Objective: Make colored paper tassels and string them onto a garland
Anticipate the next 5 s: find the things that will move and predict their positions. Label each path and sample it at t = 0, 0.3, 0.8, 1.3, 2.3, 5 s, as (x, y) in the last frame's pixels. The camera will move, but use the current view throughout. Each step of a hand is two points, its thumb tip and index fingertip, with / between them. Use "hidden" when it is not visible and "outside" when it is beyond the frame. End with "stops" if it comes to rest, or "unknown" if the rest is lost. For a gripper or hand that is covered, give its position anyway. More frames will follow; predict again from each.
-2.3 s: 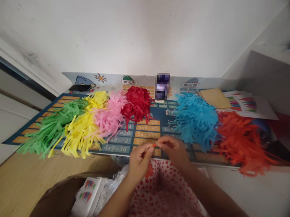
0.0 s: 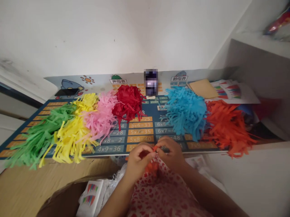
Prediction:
orange paper tassel: (152, 165) (153, 170) (156, 167) (152, 168) (135, 174) (136, 184)
left hand: (154, 151)/(153, 154) (156, 150)/(154, 154) (158, 155)/(158, 152) (158, 159)/(155, 157) (143, 165)/(141, 170) (146, 172)/(143, 177)
right hand: (159, 147)/(157, 149) (158, 148)/(155, 149) (160, 151)/(155, 147) (158, 155)/(157, 154) (182, 190)/(185, 195) outside/(277, 155)

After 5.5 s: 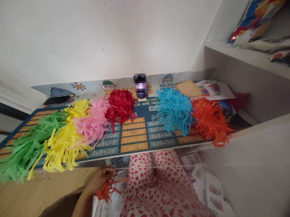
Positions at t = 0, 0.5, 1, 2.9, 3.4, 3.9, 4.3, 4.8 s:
orange paper tassel: (105, 189) (116, 199) (146, 170) (119, 186) (150, 181) (152, 174) (152, 170) (151, 173)
white garland string: (181, 166) (179, 157) (155, 150) (170, 181) (184, 154) (197, 129) stops
blue fringed paper sheet: hidden hidden hidden hidden hidden hidden (179, 101) (189, 86)
left hand: (118, 171)/(115, 176) (135, 182)/(135, 188) (147, 149)/(146, 148) (124, 171)/(124, 172) (162, 175)/(165, 176) (156, 170)/(160, 167) (153, 168)/(158, 162) (153, 170)/(157, 163)

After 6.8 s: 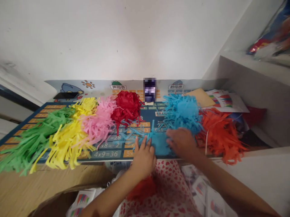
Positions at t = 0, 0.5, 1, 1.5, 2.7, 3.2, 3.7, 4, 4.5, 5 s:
blue fringed paper sheet: (159, 143) (154, 144) (156, 140) (157, 138) (160, 133) (157, 136) (158, 137) (158, 140) (155, 141) (149, 142)
left hand: (156, 155)/(155, 151) (149, 158)/(145, 148) (146, 141)/(146, 143) (147, 135)/(145, 134) (154, 142)/(154, 138) (151, 140)/(154, 138) (149, 139)/(148, 142) (150, 146)/(149, 144) (149, 139)/(145, 137) (144, 139)/(145, 139)
right hand: (168, 139)/(166, 132) (165, 152)/(164, 153) (166, 138)/(168, 142) (166, 135)/(168, 137) (168, 135)/(167, 135) (164, 139)/(161, 139) (166, 139)/(167, 140) (167, 144)/(168, 142) (161, 137)/(159, 134) (151, 137)/(150, 138)

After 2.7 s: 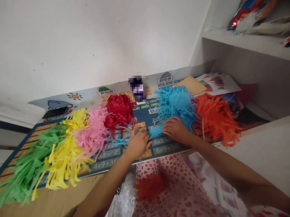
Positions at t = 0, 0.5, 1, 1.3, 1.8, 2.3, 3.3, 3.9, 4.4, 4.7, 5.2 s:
blue fringed paper sheet: (155, 131) (153, 135) (154, 136) (154, 139) (151, 141) (146, 142) (146, 144) (153, 140) (122, 124) (124, 122) (141, 129)
blue fringed paper sheet: hidden hidden hidden hidden hidden hidden hidden hidden (166, 122) (182, 94) (181, 93)
left hand: (151, 141)/(150, 137) (147, 140)/(150, 137) (145, 140)/(145, 143) (147, 146)/(146, 144) (145, 140)/(141, 139) (141, 141)/(141, 141) (143, 142)/(145, 142) (148, 141)/(147, 140) (107, 122)/(104, 124) (111, 126)/(108, 129) (134, 140)/(135, 139)
right hand: (163, 132)/(163, 132) (160, 137)/(157, 137) (163, 136)/(164, 136) (164, 142)/(165, 139) (157, 135)/(154, 132) (146, 138)/(146, 139) (145, 140)/(148, 142) (154, 154)/(152, 154) (174, 124)/(172, 125) (194, 89)/(194, 91) (149, 124)/(143, 119)

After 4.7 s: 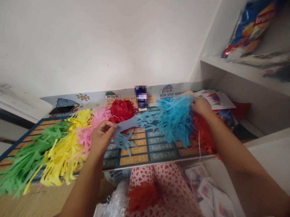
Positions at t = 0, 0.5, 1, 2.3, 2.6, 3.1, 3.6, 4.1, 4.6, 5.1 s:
blue fringed paper sheet: (127, 124) (141, 133) (144, 138) (150, 145) (146, 140) (147, 144) (152, 149) (154, 146) (150, 148) (151, 148)
left hand: (116, 126)/(113, 128) (134, 141)/(135, 141) (144, 150)/(146, 150) (141, 149)/(142, 147) (132, 144)/(133, 138) (125, 149)/(130, 141) (150, 163)/(155, 154) (144, 156)/(148, 154) (142, 148)/(142, 150) (143, 149)/(141, 151)
right hand: (193, 102)/(193, 103) (150, 130)/(144, 124) (165, 146)/(159, 139) (157, 140)/(156, 142) (157, 136)/(155, 137) (162, 152)/(158, 152) (162, 156)/(159, 158) (161, 149)/(163, 134) (157, 144)/(159, 147) (157, 141)/(159, 143)

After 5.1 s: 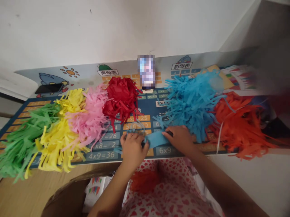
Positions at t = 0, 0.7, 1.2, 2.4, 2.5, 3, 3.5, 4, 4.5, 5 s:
left hand: (147, 141)/(145, 142) (152, 145)/(153, 144) (154, 144)/(152, 142) (145, 143)/(147, 143) (145, 143)/(147, 142) (146, 143)/(146, 145) (143, 142)/(143, 143) (143, 135)/(140, 141) (143, 135)/(140, 138) (143, 136)/(146, 131)
right hand: (163, 132)/(166, 134) (164, 130)/(166, 128) (166, 135)/(165, 135) (170, 132)/(166, 131) (190, 123)/(184, 119) (173, 125)/(176, 121) (162, 136)/(163, 136) (162, 133)/(165, 134) (162, 134)/(166, 134) (162, 132)/(161, 131)

